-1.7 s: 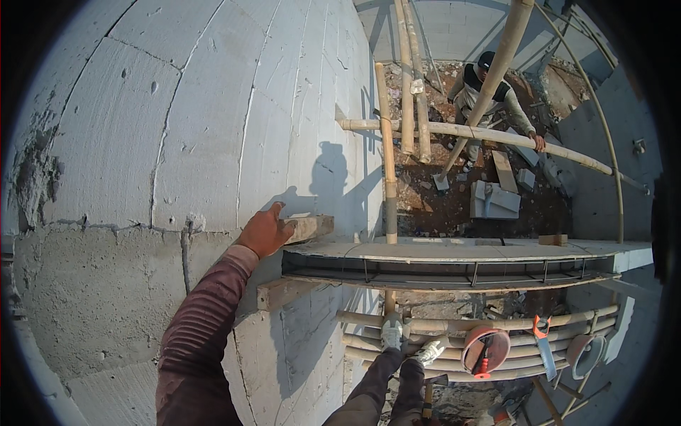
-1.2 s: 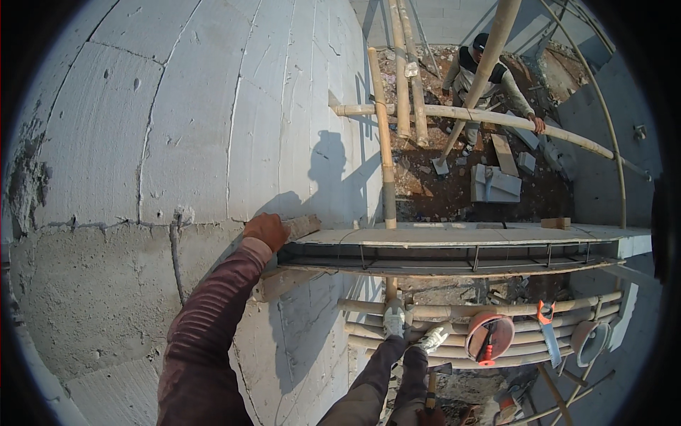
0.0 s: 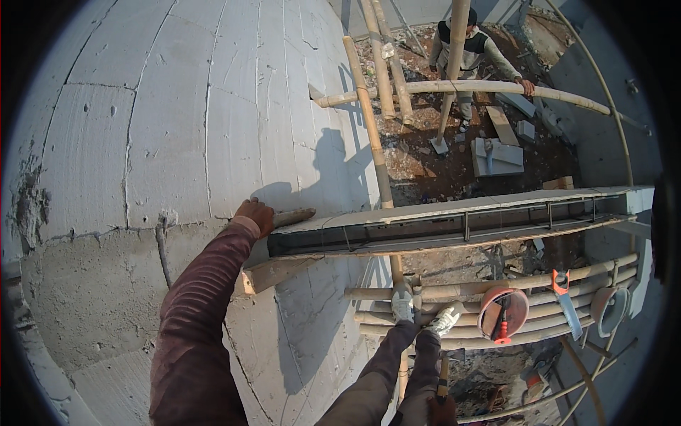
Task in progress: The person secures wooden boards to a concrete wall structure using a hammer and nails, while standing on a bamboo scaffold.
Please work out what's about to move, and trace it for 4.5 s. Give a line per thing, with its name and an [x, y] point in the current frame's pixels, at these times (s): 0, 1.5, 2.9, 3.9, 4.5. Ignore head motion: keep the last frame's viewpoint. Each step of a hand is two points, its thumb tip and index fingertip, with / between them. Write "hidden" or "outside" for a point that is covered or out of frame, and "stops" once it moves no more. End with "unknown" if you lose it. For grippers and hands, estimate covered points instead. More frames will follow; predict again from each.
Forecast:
short wooden plank: [285, 218] [293, 218] [292, 214] [432, 378] [417, 388]
wooden-handled hatchet: [444, 367] [443, 369] [444, 367] [586, 325] [550, 414]
left hand: [269, 223]/[263, 219] [282, 224]/[274, 221] [269, 216]/[279, 208] [327, 304]/[372, 259] [429, 390]/[455, 365]
right hand: [428, 400]/[437, 399] [428, 398]/[431, 402] [428, 399]/[433, 401] [505, 418]/[527, 381] outside

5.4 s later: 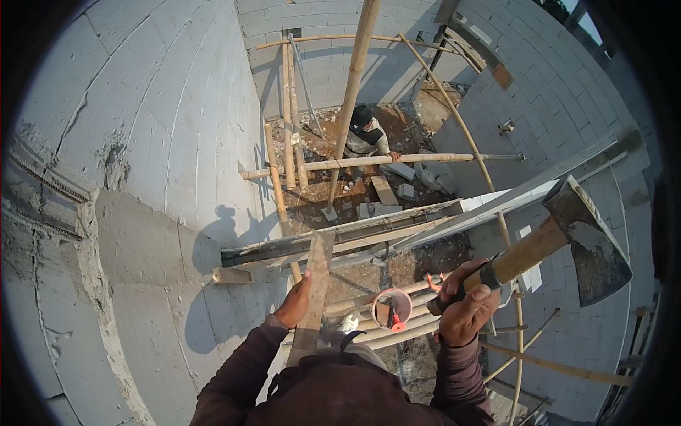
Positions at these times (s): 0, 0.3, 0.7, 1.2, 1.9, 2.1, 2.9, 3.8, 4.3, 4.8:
short wooden plank: [313, 295] [319, 292] [289, 250] [287, 230] [262, 226] [269, 228] [267, 245] [297, 265] [265, 251] [282, 270]
wooden-handled hatchet: [532, 250] [358, 269] [374, 296] [344, 304] [378, 299] [346, 305] [368, 283] [337, 259] [355, 305] [382, 322]
left hand: [308, 273]/[323, 282] [321, 268]/[333, 271] [271, 231]/[296, 238] [273, 216]/[291, 215] [248, 216]/[269, 208] [259, 216]/[276, 207] [236, 237]/[273, 232] [273, 254]/[299, 251] [248, 233]/[270, 231] [272, 239]/[297, 251]
right hand: [474, 289]/[457, 278] [373, 304]/[385, 303] [383, 324]/[389, 316] [367, 336]/[377, 330] [382, 338]/[389, 326] [354, 336]/[366, 329] [374, 315]/[373, 310] [331, 309]/[330, 306] [366, 331]/[371, 324] [369, 337]/[372, 324]

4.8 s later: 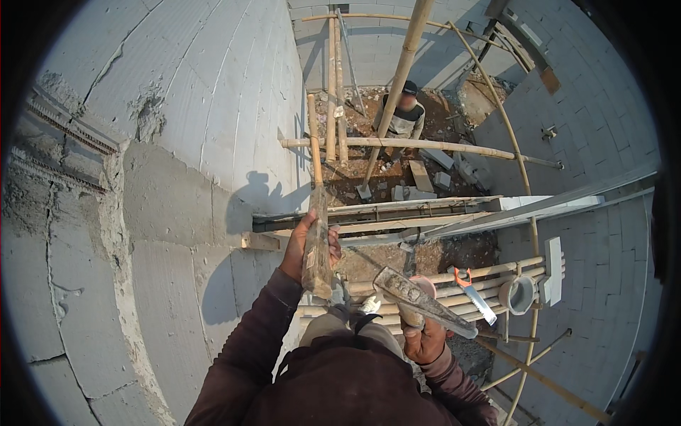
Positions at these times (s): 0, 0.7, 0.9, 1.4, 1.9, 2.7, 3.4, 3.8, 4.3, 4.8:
short wooden plank: [317, 243] [315, 256] [311, 243] [323, 240] [365, 250] [320, 214] [320, 249] [291, 192] [266, 202] [260, 206]
wooden-handled hatchet: [415, 310] [359, 296] [425, 319] [396, 245] [414, 257] [434, 279] [357, 232] [378, 247] [395, 324] [387, 328]
left hand: [311, 209]/[335, 225] [310, 226]/[331, 231] [305, 216]/[334, 227] [303, 228]/[324, 227] [343, 232]/[352, 227] [337, 221]/[323, 210] [315, 249]/[302, 189] [271, 204]/[270, 184] [256, 206]/[258, 193] [252, 210]/[254, 199]
right hand: [400, 325]/[404, 310] [374, 325]/[381, 318] [390, 325]/[391, 317] [369, 300]/[380, 290] [383, 301]/[392, 296] [402, 306]/[410, 305] [351, 276]/[364, 258] [365, 285]/[378, 270] [379, 351]/[389, 348] [378, 359]/[382, 351]

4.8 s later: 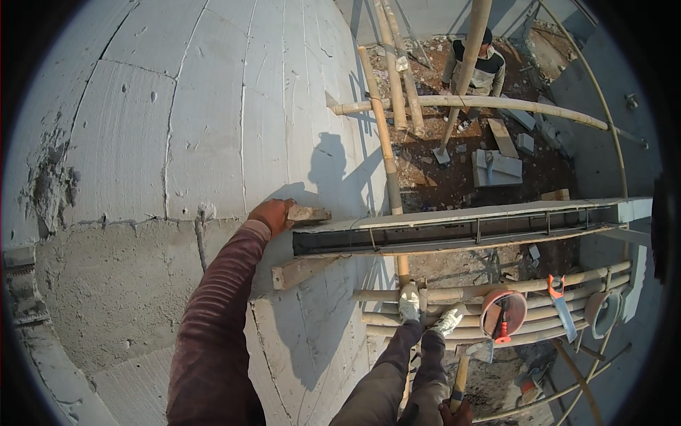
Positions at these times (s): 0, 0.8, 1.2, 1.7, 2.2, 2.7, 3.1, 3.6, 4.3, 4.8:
left hand: [290, 222]/[292, 203] [290, 221]/[298, 205] [285, 222]/[298, 213] [286, 230]/[293, 224] [286, 226]/[287, 225] [296, 237]/[294, 221] [291, 234]/[304, 210] [287, 238]/[301, 217] stops
right hand: [443, 409]/[451, 397] [454, 406]/[453, 394] [456, 405]/[452, 394] [439, 416]/[441, 400] [435, 413]/[439, 400] [435, 412]/[439, 399] [434, 414]/[438, 401] [435, 413]/[438, 400] [433, 400]/[437, 394] [445, 391]/[452, 387]

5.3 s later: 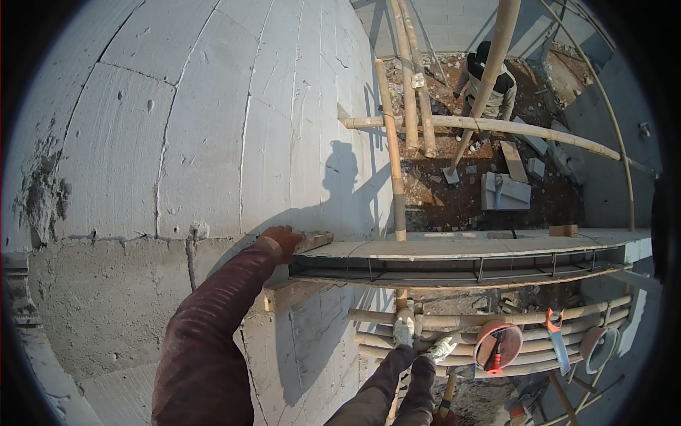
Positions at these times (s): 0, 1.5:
wooden-handled hatchet: [451, 387] [438, 386]
left hand: [291, 259]/[301, 239] [304, 235]/[296, 231]
right hand: [436, 412]/[438, 412] [421, 408]/[423, 412]

